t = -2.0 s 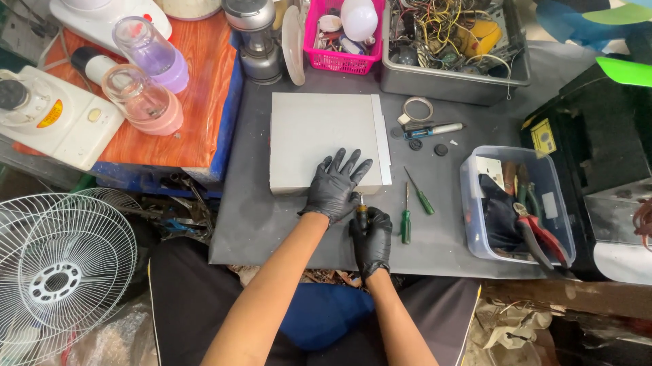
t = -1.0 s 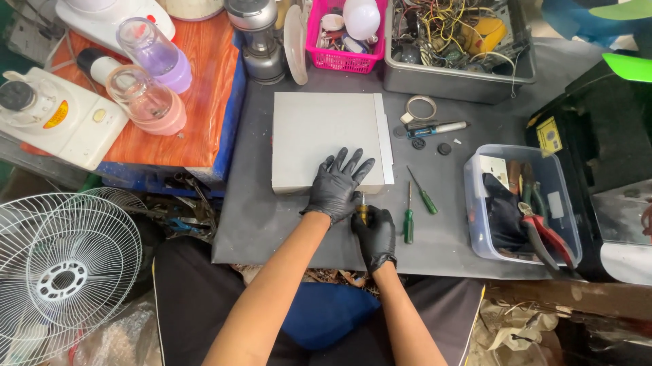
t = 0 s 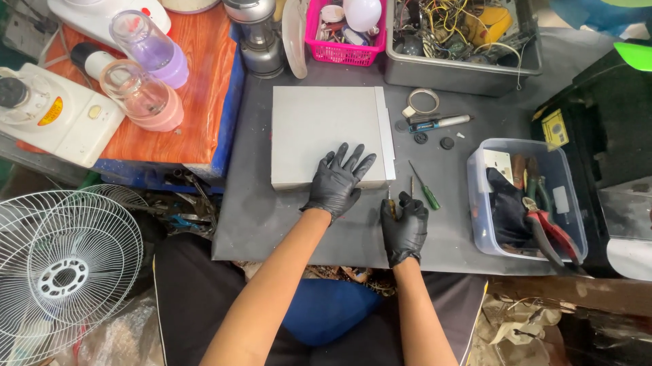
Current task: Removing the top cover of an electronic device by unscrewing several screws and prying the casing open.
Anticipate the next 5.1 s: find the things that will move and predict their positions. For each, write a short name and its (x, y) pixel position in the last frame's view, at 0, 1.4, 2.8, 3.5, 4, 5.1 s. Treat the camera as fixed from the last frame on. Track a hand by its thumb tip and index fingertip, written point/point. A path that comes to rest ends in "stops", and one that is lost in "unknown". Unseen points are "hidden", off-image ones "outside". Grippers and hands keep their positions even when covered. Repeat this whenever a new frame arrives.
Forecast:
small light-green screwdriver: (426, 189) (426, 189) (426, 209) (392, 202) (390, 195) (394, 188)
right hand: (389, 203)/(401, 196) (371, 191)/(373, 194) (428, 216)/(432, 207) (393, 206)/(392, 198) (391, 202)/(387, 194) (399, 194)/(400, 186)

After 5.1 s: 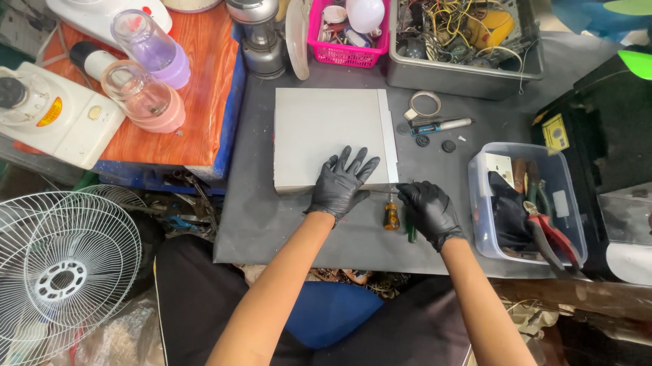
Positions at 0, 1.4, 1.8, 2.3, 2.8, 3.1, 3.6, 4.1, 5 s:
small light-green screwdriver: (395, 192) (397, 194) (374, 195) (388, 192) (386, 189) (400, 188) (373, 194) (408, 201) (426, 204)
right hand: (400, 198)/(401, 190) (403, 195)/(399, 193) (383, 209)/(382, 200) (391, 203)/(386, 198) (379, 192)/(380, 182) (393, 183)/(396, 181) (378, 207)/(375, 199) (405, 195)/(406, 193) (431, 204)/(433, 199)

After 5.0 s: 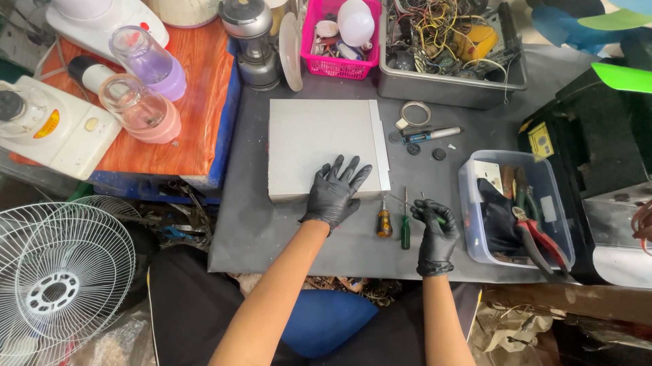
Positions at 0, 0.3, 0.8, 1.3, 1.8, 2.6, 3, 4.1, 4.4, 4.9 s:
small light-green screwdriver: (420, 208) (433, 205) (424, 197) (424, 208) stops
longer dark-green screwdriver: (405, 223) (405, 223) (405, 223) (406, 217) (393, 229) (370, 231) stops
right hand: (425, 208)/(427, 203) (430, 209)/(435, 201) (412, 212)/(413, 200) (402, 225)/(410, 217) (397, 233)/(396, 234) (372, 234)/(369, 238) (373, 234)/(370, 238) (369, 233)/(363, 238) stops

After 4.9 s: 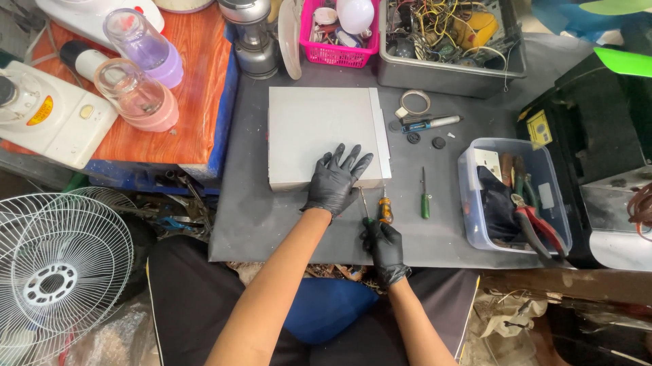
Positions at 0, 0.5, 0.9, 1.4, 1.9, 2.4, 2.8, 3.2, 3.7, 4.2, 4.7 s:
right hand: (367, 219)/(362, 226) (366, 221)/(360, 222) (366, 223)/(358, 220) (368, 219)/(373, 214) (365, 221)/(369, 215) (372, 217)/(369, 210) (370, 214)/(376, 206) (372, 217)/(377, 208) (373, 213)/(374, 205) (375, 218)/(377, 216) (377, 210)/(379, 204)

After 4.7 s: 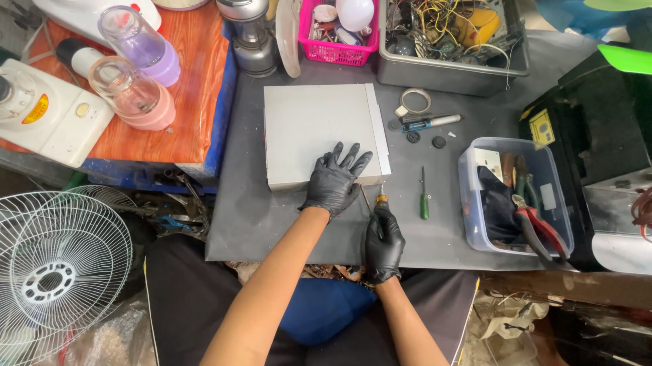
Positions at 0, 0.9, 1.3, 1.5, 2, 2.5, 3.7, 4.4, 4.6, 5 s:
longer dark-green screwdriver: (374, 219) (376, 219) (376, 219) (378, 219) (378, 222) (381, 222) (435, 211) hidden hidden hidden
left hand: (355, 189)/(368, 158) (355, 188)/(368, 157) (355, 189)/(368, 158) (355, 189)/(367, 158) (355, 189)/(368, 157) (355, 188)/(368, 157) (354, 195)/(362, 159) (267, 155)/(255, 149) (272, 144)/(262, 144) (271, 141)/(262, 133)
right hand: (375, 211)/(377, 204) (374, 214)/(380, 208) (377, 214)/(381, 210) (377, 215)/(380, 212) (372, 218)/(380, 211) (372, 215)/(376, 210) (420, 216)/(419, 205) (391, 164)/(399, 151) (369, 146)/(385, 140) (363, 155)/(379, 151)

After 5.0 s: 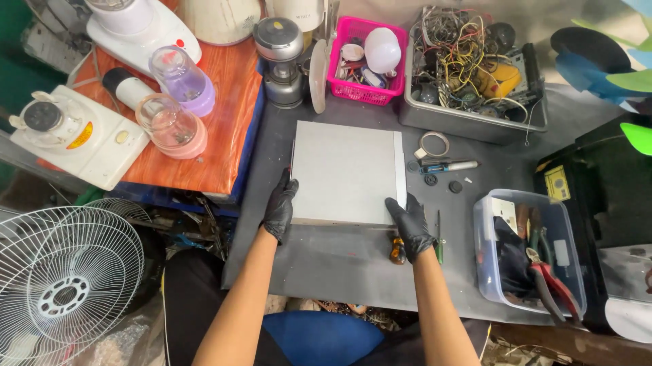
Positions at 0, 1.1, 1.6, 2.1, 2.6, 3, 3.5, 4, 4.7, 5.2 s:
left hand: (295, 175)/(286, 165) (305, 168)/(297, 165) (304, 166)/(304, 166) (304, 160)/(306, 164) (293, 154)/(283, 149) (311, 148)/(295, 141) (311, 156)/(298, 146) (314, 175)/(291, 159) (316, 182)/(294, 169) (313, 173)/(293, 163)
right hand: (384, 198)/(398, 194) (375, 180)/(397, 162) (380, 162)/(400, 147) (374, 139)/(391, 129) (378, 160)/(399, 145) (375, 173)/(401, 157) (375, 175)/(398, 158) (377, 177)/(396, 161) (370, 179)/(390, 160) (376, 178)/(392, 162)

